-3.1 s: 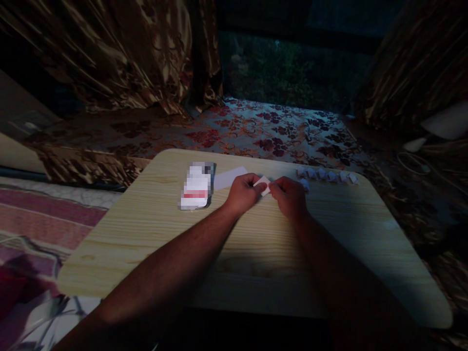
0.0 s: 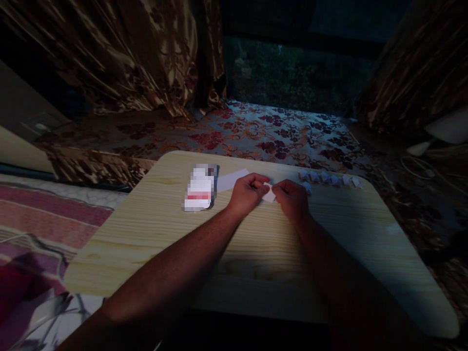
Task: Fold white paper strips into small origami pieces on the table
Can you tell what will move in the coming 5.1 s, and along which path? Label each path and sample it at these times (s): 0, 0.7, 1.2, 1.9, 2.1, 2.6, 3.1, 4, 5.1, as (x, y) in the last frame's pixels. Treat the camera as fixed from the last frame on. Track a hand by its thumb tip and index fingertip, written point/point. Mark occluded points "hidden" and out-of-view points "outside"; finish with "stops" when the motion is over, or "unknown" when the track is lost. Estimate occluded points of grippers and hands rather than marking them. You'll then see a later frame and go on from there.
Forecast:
small folded white paper piece: (268, 193) (269, 194) (269, 193) (265, 183) (265, 183) (266, 183) (267, 183) (270, 191) (268, 187)
right hand: (274, 188)/(275, 195) (273, 188)/(275, 195) (273, 187)/(275, 194) (271, 188)/(274, 184) (269, 189)/(273, 183) (271, 187)/(275, 183) (273, 186)/(275, 183) (278, 180)/(278, 182) (268, 188)/(272, 184)

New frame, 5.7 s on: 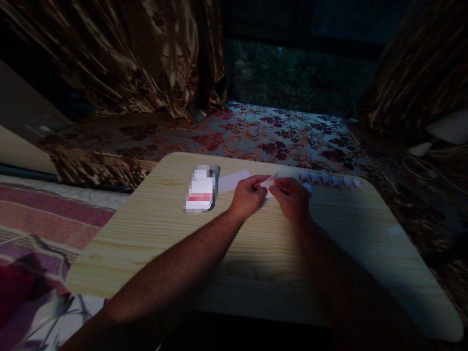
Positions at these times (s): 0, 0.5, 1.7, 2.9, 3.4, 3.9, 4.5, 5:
right hand: (271, 187)/(275, 184) (280, 182)/(276, 179) (277, 189)/(274, 188) (275, 191)/(276, 186) (275, 191)/(276, 180) (276, 187)/(277, 187) stops

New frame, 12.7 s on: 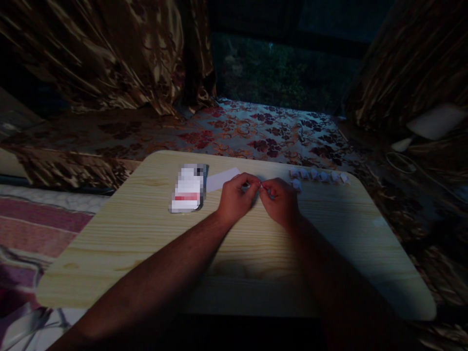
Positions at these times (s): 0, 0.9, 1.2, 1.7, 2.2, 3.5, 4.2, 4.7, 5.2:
small folded white paper piece: (261, 183) (260, 183) (259, 183) (258, 185) (259, 186) (258, 186) (257, 188) (258, 189) (255, 192)

